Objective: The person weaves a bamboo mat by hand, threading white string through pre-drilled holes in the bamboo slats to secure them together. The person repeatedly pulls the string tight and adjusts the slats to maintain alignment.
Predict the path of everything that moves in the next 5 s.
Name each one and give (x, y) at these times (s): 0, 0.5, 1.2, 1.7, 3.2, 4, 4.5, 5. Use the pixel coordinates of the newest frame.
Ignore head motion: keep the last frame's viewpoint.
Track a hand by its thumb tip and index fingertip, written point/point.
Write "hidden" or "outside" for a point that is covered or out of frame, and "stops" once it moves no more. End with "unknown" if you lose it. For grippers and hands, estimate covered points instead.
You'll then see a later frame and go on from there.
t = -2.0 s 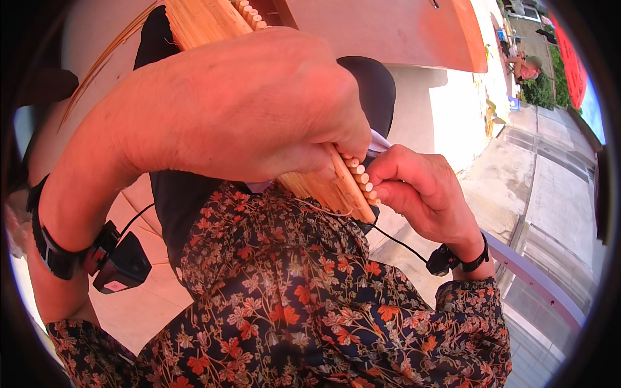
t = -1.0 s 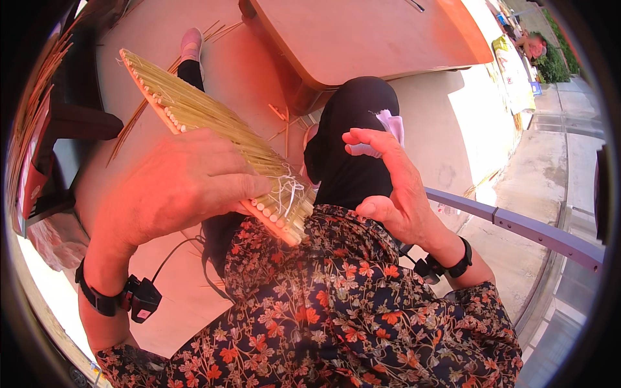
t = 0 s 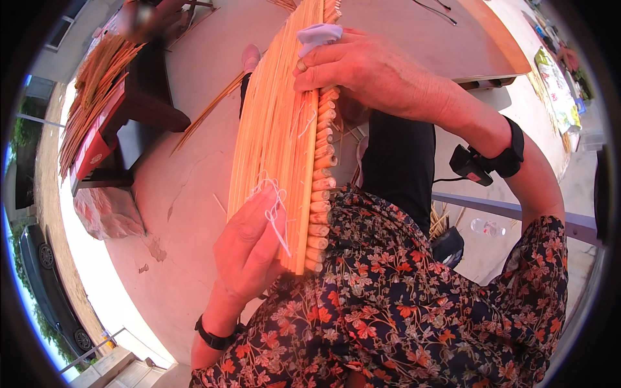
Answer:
bamboo slat mat: (281, 141) (350, 75) (357, 70) (350, 72) (336, 79) (335, 75) (326, 76) (318, 76)
white string: (274, 209) (367, 101) (372, 102) (361, 119) (364, 153) (398, 130) (402, 148) (401, 159)
left hand: (280, 230)/(279, 211) (375, 150)/(384, 110) (384, 141)/(397, 102) (381, 144)/(394, 110) (366, 138)/(383, 92) (380, 143)/(389, 93) (371, 133)/(400, 107) (363, 137)/(393, 113)
right hand: (330, 83)/(305, 78) (424, 145)/(417, 138) (419, 143)/(420, 135) (415, 172)/(418, 169) (403, 252)/(406, 248) (430, 135)/(430, 141) (436, 141)/(436, 144) (431, 166)/(426, 166)

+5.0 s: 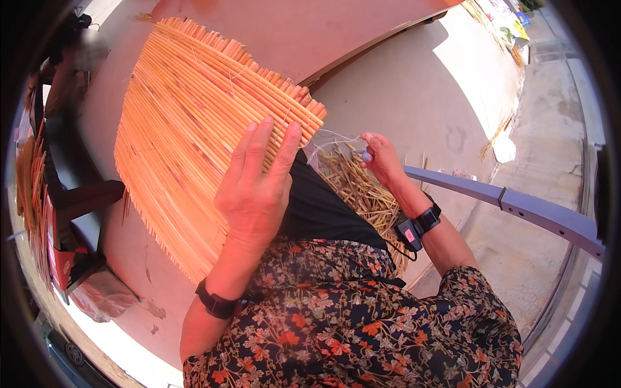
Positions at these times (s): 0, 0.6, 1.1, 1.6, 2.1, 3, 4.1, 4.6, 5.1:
bamboo slat mat: (196, 131) (189, 155) (189, 155) (189, 155) (194, 152) (109, 219) (110, 234) stops
white string: (335, 139) (318, 177) (318, 186) (335, 184) (313, 173) (86, 293) (90, 334) (97, 331) (102, 325)
metal needle: hidden hidden hidden hidden hidden (103, 283) (80, 319) (81, 314) (86, 315)
left hand: (275, 160)/(295, 126) (317, 209)/(319, 167) (308, 191)/(305, 181) (312, 199)/(306, 187) (285, 157)/(277, 114) (93, 266)/(69, 247) (103, 302)/(68, 276) (114, 309)/(73, 281) (117, 308)/(76, 281)
right hand: (369, 136)/(363, 137) (335, 171)/(320, 165) (331, 178)/(315, 169) (373, 159)/(372, 164) (331, 200)/(335, 196) (128, 277)/(122, 274) (114, 314)/(95, 305) (121, 314)/(93, 310) (132, 320)/(110, 317)

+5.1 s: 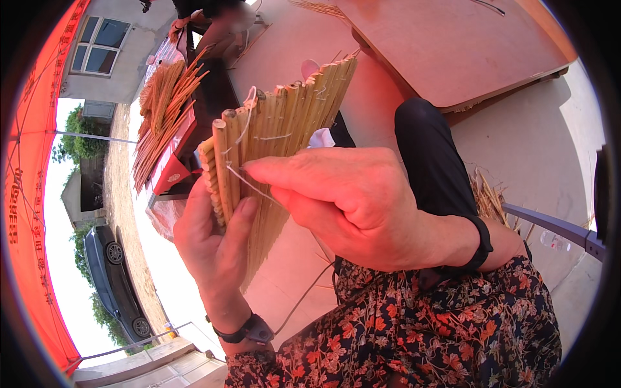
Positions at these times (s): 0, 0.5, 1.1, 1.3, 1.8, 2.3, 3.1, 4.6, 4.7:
bamboo slat mat: (270, 150) (307, 149) (352, 159) (353, 156) (352, 160) (355, 160) (358, 169) (266, 153) (267, 153)
white string: (250, 184) (307, 184) (403, 223) (411, 223) (417, 221) (423, 219) (432, 230) (308, 204) (306, 197)
metal needle: (240, 168) hidden hidden hidden hidden hidden hidden (393, 194) (389, 188)
left hand: (251, 199)/(219, 160) (297, 208)/(277, 166) (367, 216)/(376, 194) (380, 225)/(386, 209) (387, 238)/(399, 213) (390, 230)/(401, 207) (394, 237)/(408, 216) (238, 190)/(196, 157) (246, 196)/(202, 161)
right hand: (286, 197)/(272, 179) (339, 195)/(318, 178) (417, 205)/(403, 202) (418, 204)/(410, 207) (426, 209)/(428, 214) (425, 203)/(422, 205) (433, 207)/(419, 204) (400, 199)/(400, 203) (399, 194)/(399, 196)

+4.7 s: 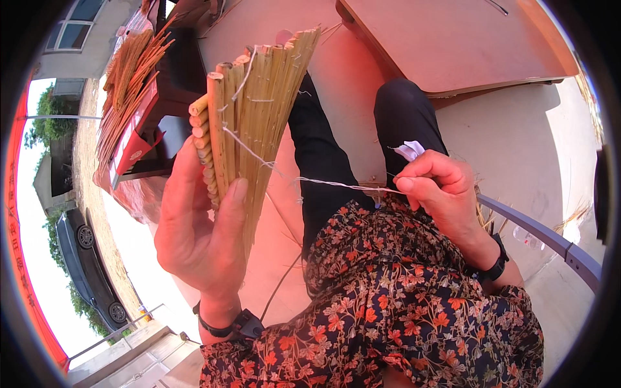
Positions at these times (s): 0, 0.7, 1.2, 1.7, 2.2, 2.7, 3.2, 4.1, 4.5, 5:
bamboo slat mat: (250, 126) (230, 157) (228, 157) (243, 156) (335, 164) (344, 174) (344, 176) (346, 181) (355, 177) (256, 160)
white string: (296, 179) (203, 228) (202, 226) (221, 203) (392, 233) hidden hidden hidden hidden (295, 249)
metal needle: (390, 175) (190, 169) (188, 170) (221, 171) hidden hidden hidden hidden hidden (369, 201)
left hand: (228, 180)/(175, 138) (206, 211)/(144, 171) (206, 213)/(144, 171) (227, 215)/(172, 170) (358, 237)/(372, 225) (370, 261)/(389, 244) (365, 251)/(381, 244) (368, 252)/(390, 243) (373, 256)/(387, 244) (232, 211)/(179, 174)
right hand: (401, 183)/(400, 184) (248, 180)/(215, 163) (245, 185)/(208, 168) (278, 184)/(250, 170) (410, 217)/(401, 222) (417, 237)/(408, 237) (419, 237)/(405, 232) (422, 239)/(408, 227) (417, 238)/(398, 226) (385, 202)/(380, 206)

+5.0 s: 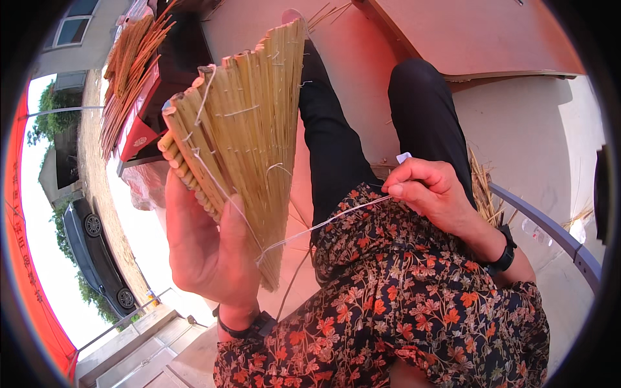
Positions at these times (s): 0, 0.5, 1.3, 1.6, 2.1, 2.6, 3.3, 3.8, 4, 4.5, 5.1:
bamboo slat mat: (250, 141) (236, 159) (235, 157) (240, 158) (252, 152) (336, 147) (342, 160) (342, 160) (342, 160) (344, 161) (348, 161)
white string: (296, 236) (221, 242) (215, 236) (222, 238) (239, 221) (397, 227) hidden hidden hidden hidden hidden
metal needle: (376, 185) (196, 180) (198, 175) (204, 180) hidden hidden hidden hidden hidden hidden (397, 192)
left hand: (225, 197)/(167, 160) (219, 225)/(156, 180) (219, 223)/(155, 179) (225, 224)/(163, 180) (250, 225)/(195, 186) (361, 240)/(368, 229) (369, 247)/(387, 231) (375, 245)/(391, 223) (378, 245)/(392, 223) (384, 246)/(399, 222) (392, 236)/(406, 208)
right hand: (392, 187)/(388, 191) (276, 194)/(230, 178) (263, 195)/(224, 175) (271, 193)/(227, 176) (302, 198)/(264, 187) (410, 221)/(402, 221) (421, 217)/(423, 221) (420, 210)/(403, 198) (435, 203)/(414, 199) (444, 190)/(420, 188) (456, 170)/(416, 158)

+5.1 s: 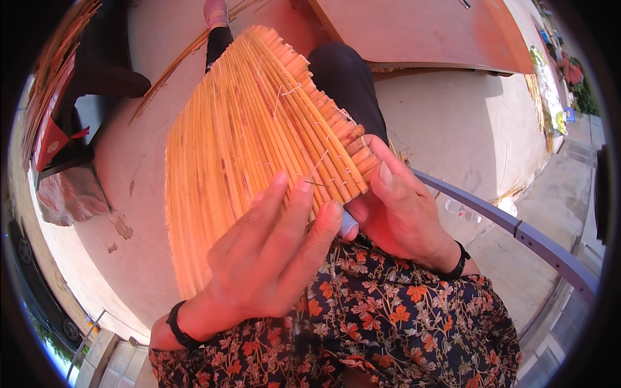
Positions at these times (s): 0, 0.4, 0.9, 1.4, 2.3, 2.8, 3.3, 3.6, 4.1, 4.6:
bamboo slat mat: (254, 150) (245, 140) (282, 78) (339, 46) (348, 43) (374, 35) stops
white string: hidden hidden hidden (400, 133) (399, 104) (415, 113) (413, 116) (365, 54) (279, 40) (283, 35)
metal needle: (314, 183) (345, 163) (373, 144) (393, 131) (396, 53) (384, 44) (402, 35) (410, 32) (380, 22) (373, 40)
left hand: (313, 232)/(326, 200) (308, 222)/(330, 191) (341, 208)/(371, 195) (370, 150)/(387, 129) (390, 44)/(388, 45) (380, 42)/(380, 36) (413, 86)/(407, 89) outside/(324, 7) (221, 6)/(205, 8) (332, 114)/(330, 132)
right hand: (383, 154)/(335, 144) (341, 100)/(313, 115) (401, 121)/(380, 92) (415, 110)/(400, 92) (420, 112)/(425, 97) (395, 39)/(396, 51) unknown

